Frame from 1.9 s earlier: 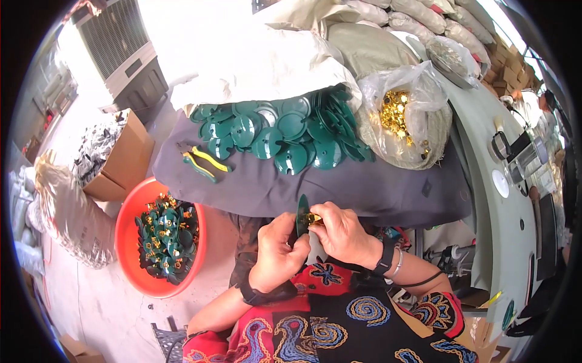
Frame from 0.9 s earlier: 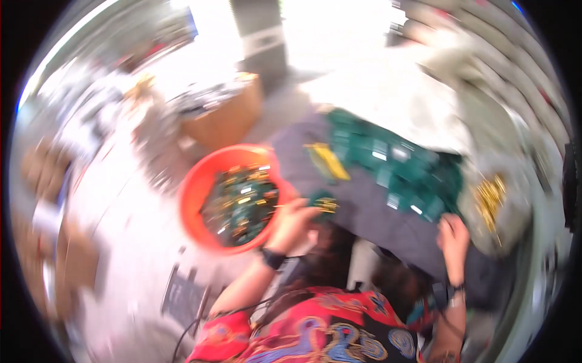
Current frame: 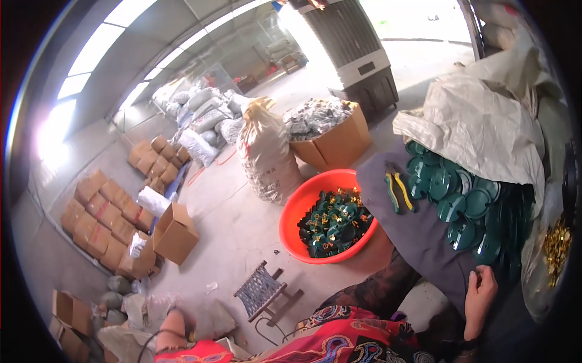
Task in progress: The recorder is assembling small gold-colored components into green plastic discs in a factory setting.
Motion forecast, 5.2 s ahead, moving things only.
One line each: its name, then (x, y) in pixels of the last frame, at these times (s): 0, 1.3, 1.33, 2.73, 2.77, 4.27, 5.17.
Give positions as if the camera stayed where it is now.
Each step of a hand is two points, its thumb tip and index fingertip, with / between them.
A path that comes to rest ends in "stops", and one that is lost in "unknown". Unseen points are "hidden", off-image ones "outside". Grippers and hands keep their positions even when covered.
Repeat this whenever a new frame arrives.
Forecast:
green plastic disc: hidden hidden hidden (438, 227) (437, 229) (440, 275) hidden
left hand: (261, 334)/(257, 331) (431, 236)/(435, 231) (431, 237)/(434, 231) (434, 229)/(435, 228) (434, 229)/(435, 229) (425, 282)/(429, 278) (456, 237)/(459, 214)
right hand: (476, 275)/(480, 271) (547, 257)/(550, 253) (549, 257)/(553, 253) (529, 288)/(534, 286) (530, 288)/(534, 285) (445, 286)/(440, 289) (528, 299)/(534, 292)

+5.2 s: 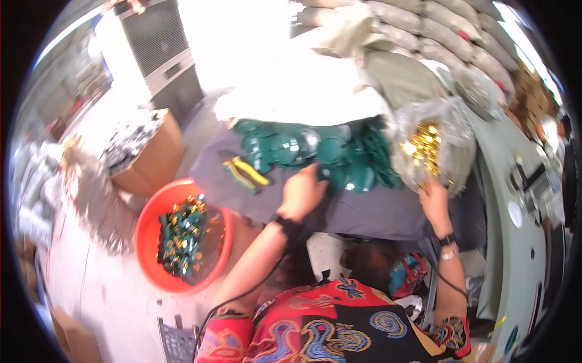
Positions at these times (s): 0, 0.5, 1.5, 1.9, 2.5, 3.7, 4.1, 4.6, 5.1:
green plastic disc: (326, 174) (334, 211) (334, 224) (171, 208) hidden hidden hidden hidden hidden
small gold component: (425, 183) (374, 221) (339, 229) (182, 207) hidden hidden hidden hidden hidden
green plastic disc: hidden hidden hidden hidden hidden (359, 216) (356, 222) (354, 222) (176, 204)
small gold component: hidden hidden hidden hidden hidden (373, 223) (367, 228) (255, 213) (182, 199)
left hand: (324, 184)/(314, 165) (335, 215)/(337, 212) (332, 237)/(334, 231) (175, 216)/(171, 208) (301, 189)/(301, 179) (358, 223)/(362, 223) (357, 233)/(359, 232) (348, 243)/(356, 227) (177, 207)/(179, 203)
right hand: (423, 190)/(425, 183) (372, 226)/(370, 214) (339, 230)/(334, 230) (423, 171)/(426, 169) (428, 171)/(429, 169) (374, 227)/(373, 215) (367, 236)/(370, 221) (363, 225)/(353, 228) (421, 174)/(427, 171)

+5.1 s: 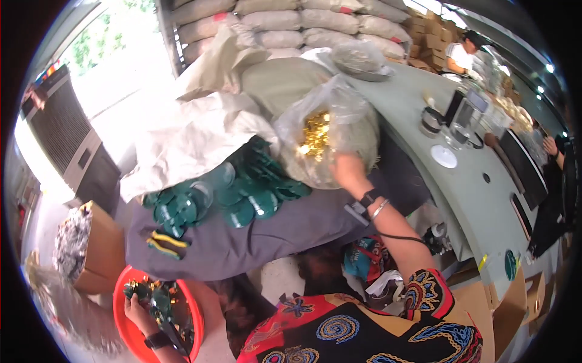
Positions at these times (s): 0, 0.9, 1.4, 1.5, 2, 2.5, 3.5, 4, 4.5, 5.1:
green plastic disc: hidden hidden hidden hidden (196, 208) (270, 248) (271, 252) (128, 289) hidden hidden
small gold component: hidden hidden (324, 206) (324, 207) (321, 211) (286, 247) (282, 250) (131, 284) hidden hidden
left hand: (133, 293)/(133, 289) (184, 208)/(176, 192) (191, 213)/(178, 192) (192, 211)/(180, 187) (201, 223)/(191, 216) (275, 256)/(278, 254) (277, 266)/(274, 267) (131, 290)/(133, 291) (159, 286)/(160, 280) (190, 212)/(178, 197)
right hand: (331, 167)/(336, 160) (327, 206)/(326, 203) (324, 210)/(323, 204) (319, 215)/(316, 210) (321, 218)/(320, 207) (287, 252)/(280, 241) (279, 254)/(274, 256) (325, 160)/(325, 155) (305, 153)/(302, 150) (333, 173)/(329, 169)

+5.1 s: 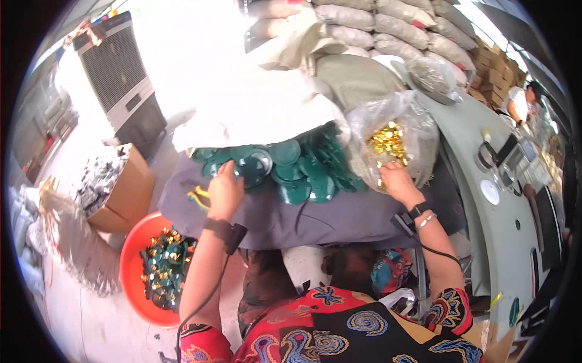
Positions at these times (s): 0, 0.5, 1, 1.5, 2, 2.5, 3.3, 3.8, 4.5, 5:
green plastic disc: hidden (234, 172) (234, 192) (297, 225) (315, 233) (313, 240) (215, 223) hidden hidden hidden
small gold component: hidden (378, 179) (365, 186) (347, 212) (330, 240) (325, 244) (226, 228) hidden hidden hidden
green plastic disc: hidden hidden hidden hidden hidden hidden hidden hidden (257, 167) (312, 227)
small gold component: hidden (388, 207) (388, 207) (388, 207) (388, 207) (388, 207) (388, 207) (387, 205) (393, 209) (332, 233)
left hand: (238, 178)/(230, 161) (238, 179)/(226, 166) (240, 199)/(232, 195) (303, 234)/(297, 230) (314, 245)/(315, 241) (314, 252)/(314, 246) (220, 235)/(224, 235) (190, 222)/(187, 211) (254, 179)/(240, 165) (312, 238)/(314, 230)
right hand: (384, 178)/(381, 173) (379, 184)/(379, 175) (367, 191)/(371, 185) (346, 219)/(347, 202) (330, 246)/(329, 233) (328, 249)/(325, 236) (353, 222)/(363, 206) (380, 209)/(387, 204) (391, 213)/(395, 205) (331, 240)/(328, 226)

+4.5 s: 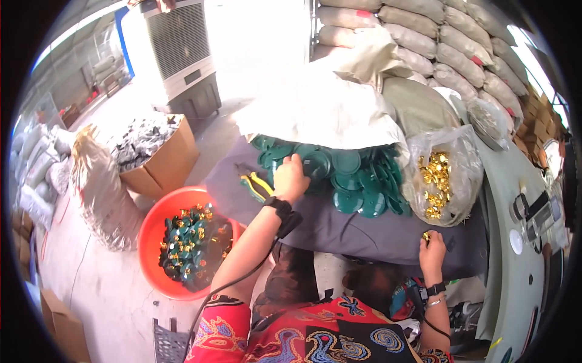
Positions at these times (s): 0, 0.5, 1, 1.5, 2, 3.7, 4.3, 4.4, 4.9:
green plastic disc: (312, 169) (356, 236) (359, 247) (353, 252) (186, 206) hidden hidden hidden hidden
small gold component: (426, 237) (373, 246) (372, 252) (265, 228) (195, 206) hidden hidden hidden hidden
green plastic disc: hidden hidden hidden hidden hidden (275, 157) (322, 211) (331, 218) (357, 246)
small gold component: hidden hidden hidden hidden hidden (429, 201) (430, 208) (424, 212) (371, 249)
left hand: (306, 179)/(296, 162) (354, 246)/(356, 239) (360, 259)/(357, 257) (350, 267)/(347, 263) (191, 210)/(186, 204) (281, 165)/(281, 163) (320, 214)/(325, 211) (331, 222)/(335, 219) (357, 256)/(363, 248)
right hand: (423, 240)/(429, 234) (370, 252)/(371, 239) (371, 259)/(373, 244) (358, 255)/(352, 255) (417, 210)/(425, 204) (426, 210)/(430, 201) (427, 213)/(428, 207) (424, 216)/(423, 208) (371, 257)/(372, 241)

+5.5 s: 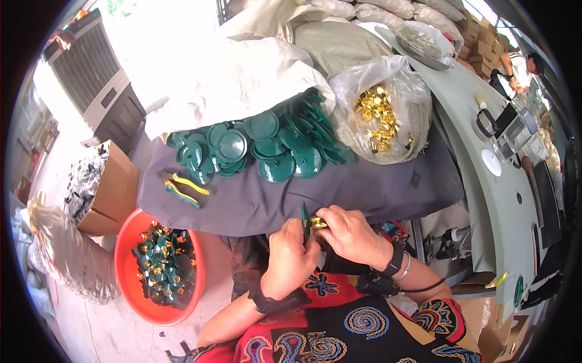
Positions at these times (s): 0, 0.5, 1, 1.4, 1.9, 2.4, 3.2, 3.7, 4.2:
green plastic disc: (305, 222) (257, 213) hidden hidden hidden hidden hidden hidden hidden
small gold component: (317, 223) (269, 219) hidden hidden hidden hidden hidden hidden hidden
green plastic disc: hidden hidden hidden (197, 148) (188, 156) (300, 214) (295, 217) (307, 216) (168, 213)
small gold component: hidden hidden hidden (385, 151) (360, 176) (319, 216) (312, 216) (232, 214) (171, 210)
left hand: (308, 236)/(306, 231) (255, 227)/(258, 217) (149, 218)/(138, 207) (197, 160)/(183, 152) (194, 163)/(188, 160) (306, 226)/(309, 211) (300, 230)/(304, 219) (313, 240)/(305, 229) (172, 225)/(171, 217)
right hand: (318, 232)/(321, 216) (315, 204)/(320, 195) (372, 149)/(374, 146) (379, 160)/(384, 159) (368, 187)/(371, 179) (319, 223)/(317, 207) (314, 222)/(309, 213) (317, 225)/(317, 224) (315, 197)/(318, 192)

